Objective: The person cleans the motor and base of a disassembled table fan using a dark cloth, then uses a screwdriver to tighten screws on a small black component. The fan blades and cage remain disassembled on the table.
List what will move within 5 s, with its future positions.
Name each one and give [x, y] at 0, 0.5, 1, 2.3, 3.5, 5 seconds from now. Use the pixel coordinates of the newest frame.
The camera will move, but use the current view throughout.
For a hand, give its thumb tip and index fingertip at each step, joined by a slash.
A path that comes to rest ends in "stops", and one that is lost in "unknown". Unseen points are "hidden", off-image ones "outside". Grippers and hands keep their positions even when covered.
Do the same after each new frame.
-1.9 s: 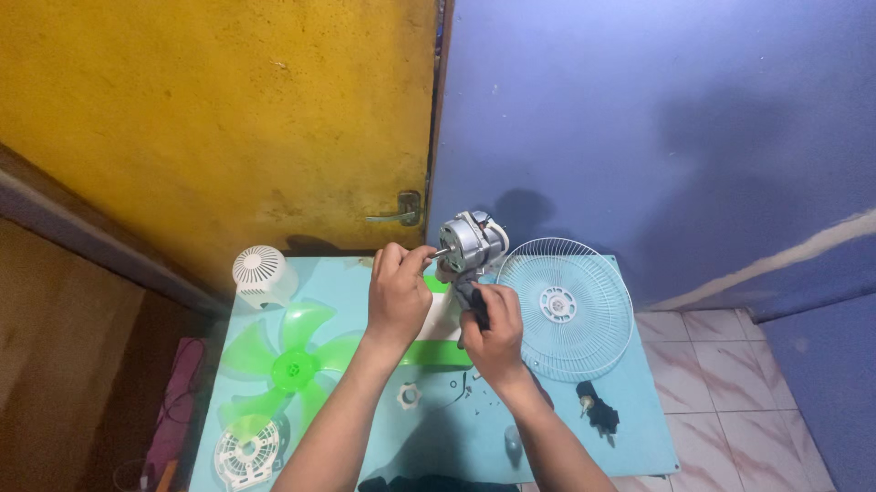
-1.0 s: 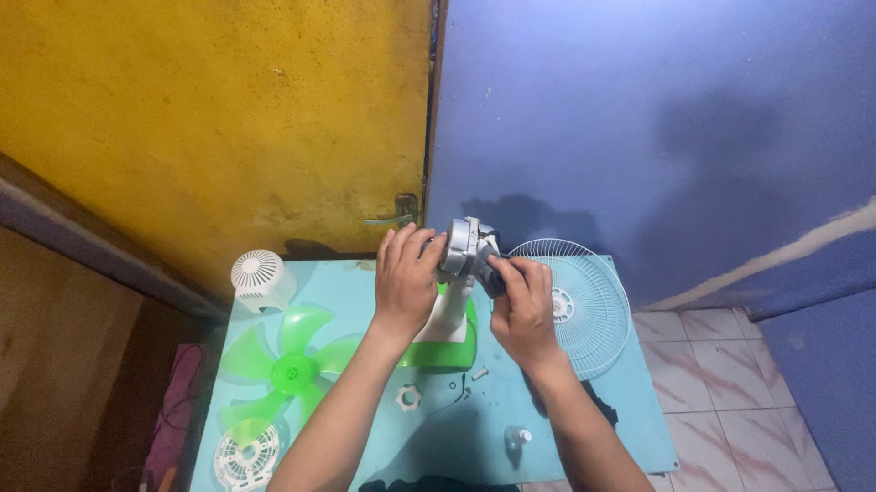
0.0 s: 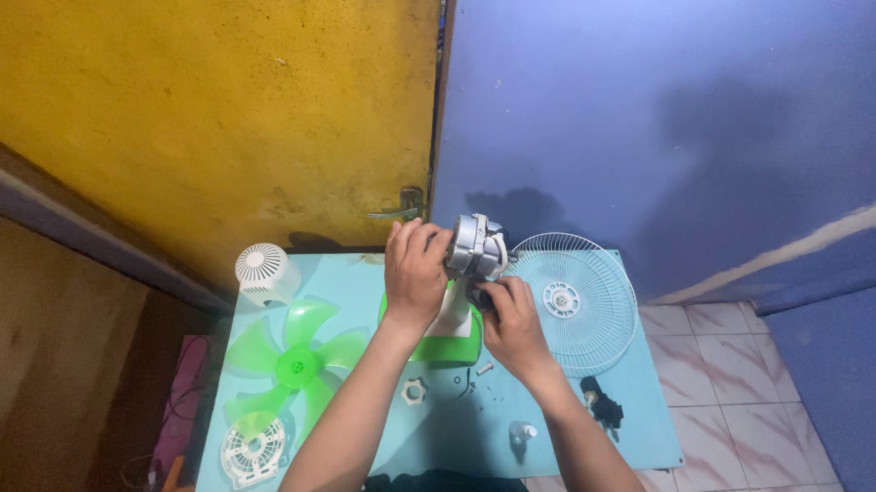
dark grey cloth: [482, 295] [501, 266] [502, 241] [519, 234] [539, 249] [496, 298]
right hand: [487, 306]/[480, 282] [506, 271]/[508, 240] [517, 258]/[507, 229] [537, 235]/[518, 228] [547, 260]/[538, 237] [503, 296]/[503, 274]

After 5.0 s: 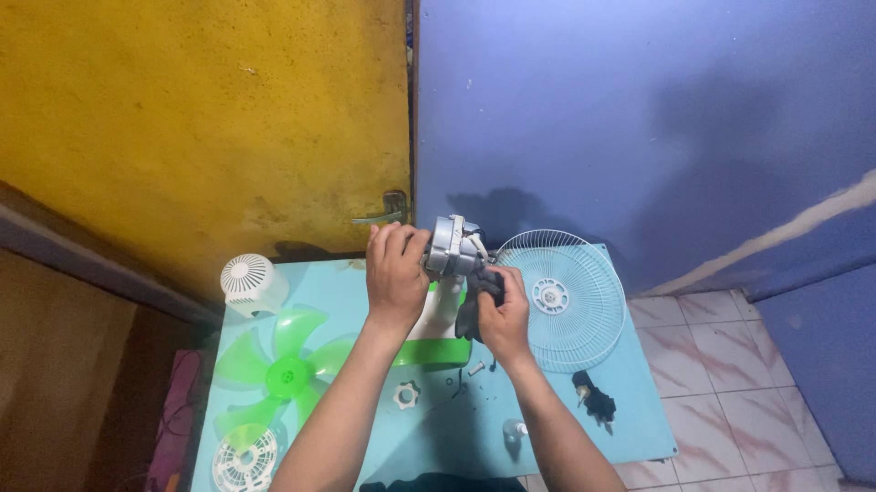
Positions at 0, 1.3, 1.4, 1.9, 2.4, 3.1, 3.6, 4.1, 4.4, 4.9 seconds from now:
dark grey cloth: [479, 292] [482, 286] [484, 286] [483, 280] [480, 291] [465, 271] [464, 320] [427, 311] [411, 304] [383, 292]
silver fan motor on green and white stand: [454, 246] [454, 243] [454, 243] [457, 238] [455, 234] [445, 224] [442, 224] [458, 237] stops
left hand: [415, 255]/[425, 232] [416, 253]/[423, 231] [413, 254]/[423, 232] [414, 256]/[425, 232] [401, 244]/[396, 218] [446, 290]/[435, 269] [453, 298]/[448, 266] [446, 326]/[429, 301] [423, 311]/[416, 292] [384, 280]/[378, 283]
right hand: [485, 290]/[484, 269] [490, 282]/[490, 266] [491, 282]/[491, 265] [482, 286]/[492, 265] [476, 300]/[485, 278] [469, 286]/[470, 260] [458, 322]/[465, 303] [427, 326]/[433, 302] [418, 344]/[414, 311] [387, 277]/[399, 238]

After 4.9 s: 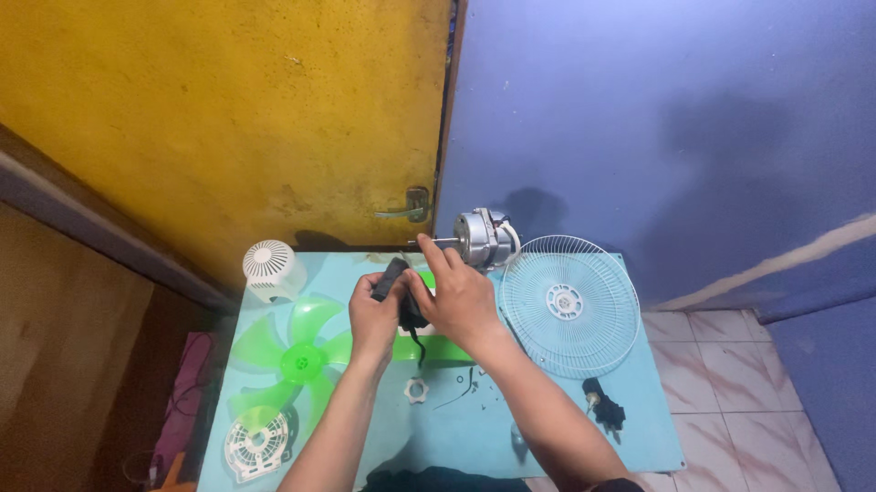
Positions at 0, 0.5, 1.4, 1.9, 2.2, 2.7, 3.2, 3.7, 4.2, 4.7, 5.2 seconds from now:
dark grey cloth: [401, 288] [415, 250] [424, 255] [427, 268] [443, 268] [453, 268] [456, 260] [443, 286] [472, 303] [467, 311] [483, 328]
silver fan motor on green and white stand: [482, 238] [465, 227] [464, 226] [463, 224] [463, 225] [465, 224] [464, 226] [468, 224] [482, 238] stops
left hand: [404, 276]/[396, 279] [426, 252]/[411, 236] [427, 261]/[419, 237] [432, 267]/[423, 249] [447, 279]/[437, 265] [452, 283]/[451, 258] [455, 277]/[452, 251] [449, 294]/[442, 272] [445, 287]/[460, 277] [473, 315]/[461, 283] [445, 334]/[450, 321]
right hand: [410, 274]/[425, 236] [465, 292]/[470, 281] [467, 292]/[472, 281] [464, 288]/[470, 279] [462, 289]/[470, 279] [464, 289]/[471, 278] [461, 287]/[468, 280] [450, 300]/[475, 272] [451, 328]/[483, 284] [454, 333]/[473, 298] [508, 299]/[499, 299]

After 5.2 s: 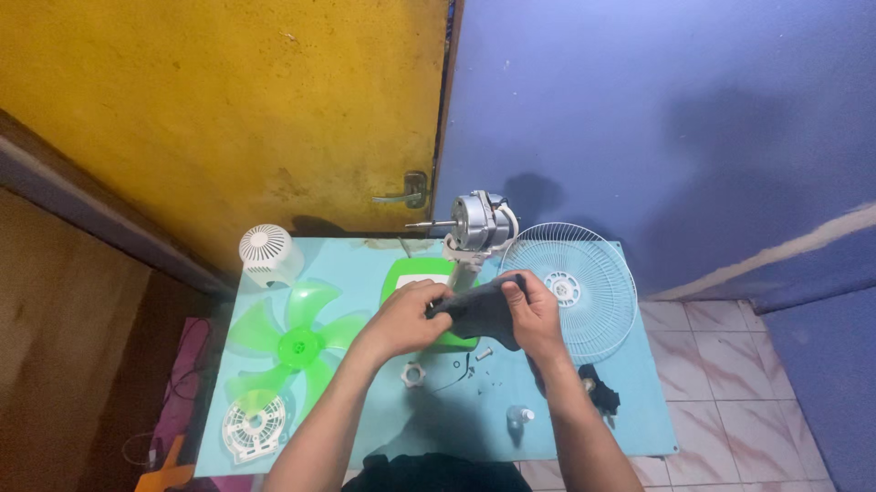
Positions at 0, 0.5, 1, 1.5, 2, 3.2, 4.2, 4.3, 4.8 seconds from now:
dark grey cloth: [482, 312] [481, 337] [477, 332] [456, 341] [470, 330] [474, 240] [477, 258] [475, 260] [494, 248]
silver fan motor on green and white stand: [482, 221] [482, 221] [482, 221] [482, 221] [482, 221] [467, 206] stops
left hand: [444, 317]/[449, 304] [472, 349]/[460, 335] [467, 323]/[455, 318] [442, 301]/[440, 290] [459, 295]/[465, 304] [465, 275]/[460, 256] stops
right hand: [508, 282]/[498, 283] [505, 294]/[500, 295] [495, 300]/[493, 297] [439, 381]/[459, 317] [489, 308]/[483, 308] [492, 255]/[485, 225] [467, 270]/[472, 245] [468, 269]/[470, 244] [499, 257]/[500, 233]

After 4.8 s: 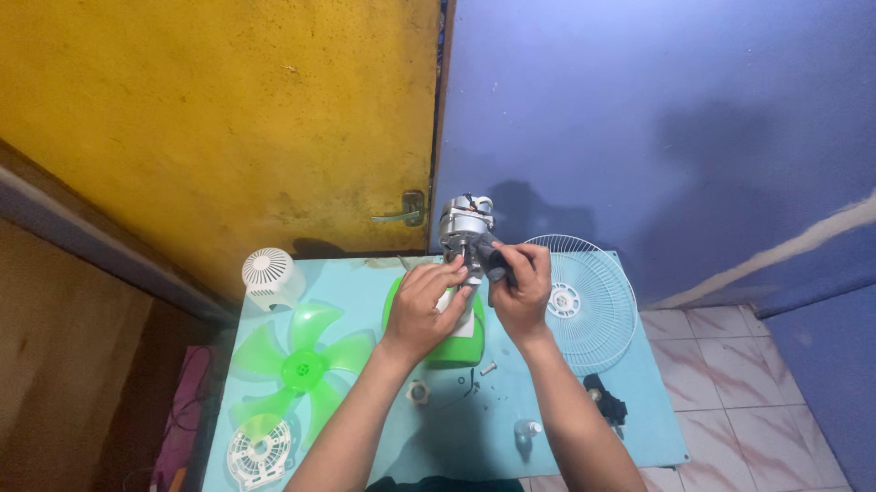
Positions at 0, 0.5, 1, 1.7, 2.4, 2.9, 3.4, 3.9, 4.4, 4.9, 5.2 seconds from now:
dark grey cloth: [494, 262] [481, 252] [503, 260] [498, 277] [505, 269] [480, 236] [466, 253] [483, 279] [491, 269] [463, 317] [484, 288]
left hand: [468, 292]/[463, 274] [468, 293]/[463, 278] [469, 293]/[463, 276] [469, 294]/[464, 276] [467, 294]/[464, 277] [466, 295]/[461, 280] [469, 295]/[460, 280] [472, 296]/[465, 274] [469, 295]/[463, 275] [450, 283]/[451, 268] [441, 274]/[443, 262]
right hand: [500, 271]/[499, 248] [492, 265]/[489, 238] [502, 257]/[506, 236] [503, 262]/[504, 248] [511, 257]/[508, 244] [491, 242]/[485, 214] [487, 265]/[473, 242] [478, 283]/[488, 272] [481, 265]/[499, 261] [463, 300]/[461, 287] [488, 297]/[490, 272]

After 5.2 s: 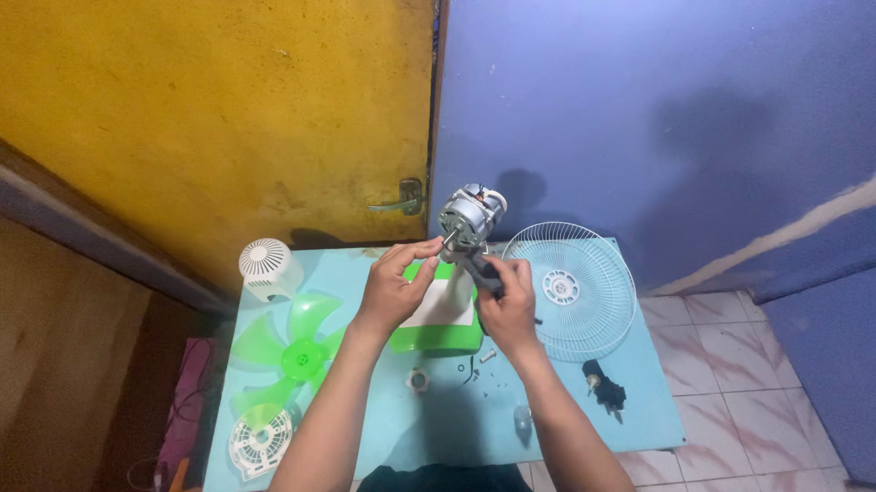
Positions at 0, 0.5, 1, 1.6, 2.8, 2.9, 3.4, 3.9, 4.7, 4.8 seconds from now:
dark grey cloth: [480, 275] [482, 261] [474, 265] [446, 267] [503, 284] [494, 288] [480, 298] [505, 317] [468, 287] [477, 295]
left hand: [436, 260]/[438, 249] [425, 252]/[429, 239] [418, 244]/[424, 233] [412, 235]/[419, 228] [413, 232]/[420, 226] [412, 231]/[419, 226] [412, 229]/[421, 224] [418, 240]/[408, 213] [453, 261]/[450, 239] [453, 261]/[451, 240]
right hand: [484, 283]/[485, 258] [485, 279]/[492, 253] [480, 284]/[482, 259] [453, 280]/[453, 251] [504, 273]/[510, 258] [493, 282]/[499, 267] [488, 291]/[495, 278] [523, 307]/[516, 285] [481, 309]/[465, 281] [487, 309]/[476, 283]

